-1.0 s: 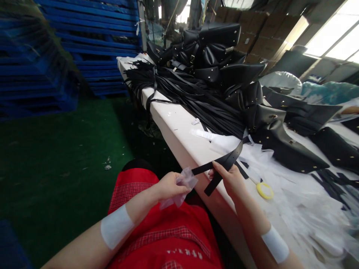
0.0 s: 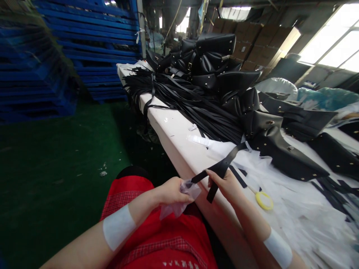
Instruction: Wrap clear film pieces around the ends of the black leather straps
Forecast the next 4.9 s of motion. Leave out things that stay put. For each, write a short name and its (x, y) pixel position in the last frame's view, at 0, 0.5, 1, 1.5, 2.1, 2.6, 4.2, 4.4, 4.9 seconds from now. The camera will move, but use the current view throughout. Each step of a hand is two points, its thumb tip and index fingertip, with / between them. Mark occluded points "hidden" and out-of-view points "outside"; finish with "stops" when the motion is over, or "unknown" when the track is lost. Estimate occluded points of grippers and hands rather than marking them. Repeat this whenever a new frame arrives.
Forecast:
pair of black leather straps: (222, 166) (218, 168) (239, 154) (245, 155) (240, 157) (228, 154) (247, 174) (257, 163) (257, 166)
clear film sleeves: (186, 193) (191, 198) (192, 194) (196, 192) (194, 192) (193, 191) (209, 195) (220, 187) (214, 194)
left hand: (192, 203)/(188, 201) (198, 205)/(194, 203) (202, 199)/(193, 196) (204, 200)/(196, 195) (206, 192)/(200, 192) (205, 184)/(201, 186) (215, 198)/(207, 209) (227, 190)/(217, 202) (223, 194)/(214, 205)
right hand: (207, 171)/(210, 186) (203, 177)/(208, 191) (241, 160)/(221, 172) (246, 165)/(222, 170) (233, 165)/(212, 178) (200, 177)/(200, 181) (266, 153)/(251, 168) (246, 163)/(230, 176) (262, 157)/(246, 172)

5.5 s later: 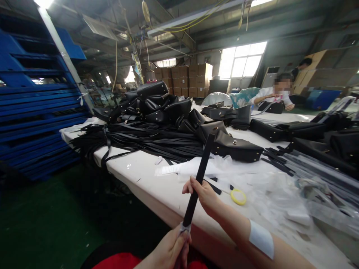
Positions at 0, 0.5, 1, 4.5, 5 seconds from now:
pair of black leather straps: (200, 176) (195, 181) (198, 183) (205, 176) (219, 172)
clear film sleeves: (185, 232) (181, 238) (184, 236) (219, 183) (227, 175)
left hand: (186, 228)/(190, 242) (191, 209)/(195, 227) (197, 201)/(200, 217) (167, 175)/(167, 171) unknown
right hand: (193, 175)/(192, 193) (188, 182)/(186, 202) (194, 176)/(191, 195) outside outside

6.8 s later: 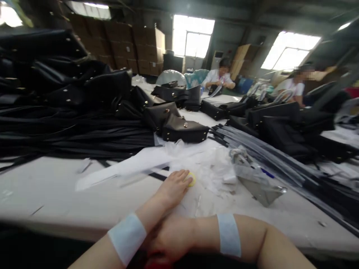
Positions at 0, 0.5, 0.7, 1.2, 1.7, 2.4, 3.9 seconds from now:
clear film sleeve: hidden hidden hidden (113, 177) (105, 181) outside outside
left hand: (185, 189)/(192, 182) (185, 185)/(193, 185) (190, 182)/(194, 180) (125, 192)/(130, 188) (116, 193)/(118, 194) outside outside

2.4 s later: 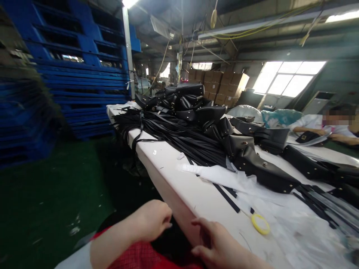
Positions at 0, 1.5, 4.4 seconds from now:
clear film sleeve: (171, 221) (192, 225) (177, 249)
left hand: (169, 221)/(165, 226) (190, 221)/(182, 225) (198, 180)/(195, 181)
right hand: (197, 255)/(191, 234) (192, 235)/(193, 241) (188, 267)/(184, 265)

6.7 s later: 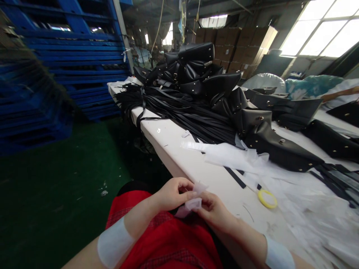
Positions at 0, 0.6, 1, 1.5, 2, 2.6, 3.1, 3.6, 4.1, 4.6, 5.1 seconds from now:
clear film sleeve: (191, 205) (191, 201) (194, 194) (195, 191) (194, 187) (175, 182) (163, 178) (163, 192) (168, 209) (181, 238) (187, 248)
clear film sleeve: (198, 189) (193, 182) (189, 178) (189, 177) (190, 177) (173, 174) (161, 172) (160, 183) (166, 196) (180, 221) (185, 230)
pair of black leather straps: hidden hidden hidden hidden hidden (206, 134) (216, 119) (256, 113) (236, 185) (228, 193) (227, 186)
left hand: (197, 193)/(196, 193) (195, 189)/(186, 192) (190, 184)/(182, 182) (186, 184)/(185, 186) (199, 193)/(199, 194) unknown
right hand: (192, 208)/(192, 208) (192, 208)/(190, 208) (194, 203)/(194, 206) (195, 203)/(195, 205) (191, 200)/(192, 203) (208, 138)/(208, 136) (209, 117)/(211, 119) (252, 102)/(248, 106) (237, 154)/(230, 162) (239, 162)/(227, 173) (244, 158)/(233, 169)

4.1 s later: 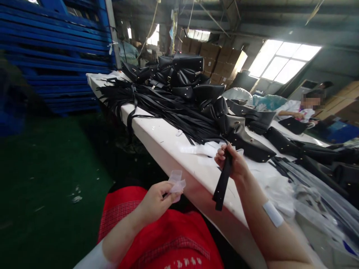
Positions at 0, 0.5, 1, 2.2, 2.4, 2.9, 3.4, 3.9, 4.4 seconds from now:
clear film sleeve: (178, 187) (189, 208) (192, 216) (186, 199) (183, 196) (181, 197) (181, 202) (182, 195) (173, 214)
clear film sleeve: (176, 177) (186, 196) (190, 203) (182, 190) (179, 188) (177, 190) (180, 193) (180, 188) (177, 203)
pair of black leather straps: (227, 164) (221, 171) (221, 167) (208, 157) (208, 156) (219, 162) (212, 165) (197, 166) (198, 165)
left hand: (181, 192)/(182, 199) (187, 212)/(185, 223) (189, 221)/(185, 231) (189, 203)/(186, 212) (185, 201)/(183, 208) (183, 204)/(183, 209) (187, 206)/(180, 215) (183, 195)/(184, 206) (185, 199)/(186, 203)
right hand: (228, 142)/(223, 149) (229, 148)/(221, 158) (231, 147)/(223, 156) (214, 164)/(208, 169) (213, 166)/(208, 172) (229, 165)/(225, 165) (209, 172)/(206, 175) (193, 184)/(190, 193) (193, 167)/(191, 175)

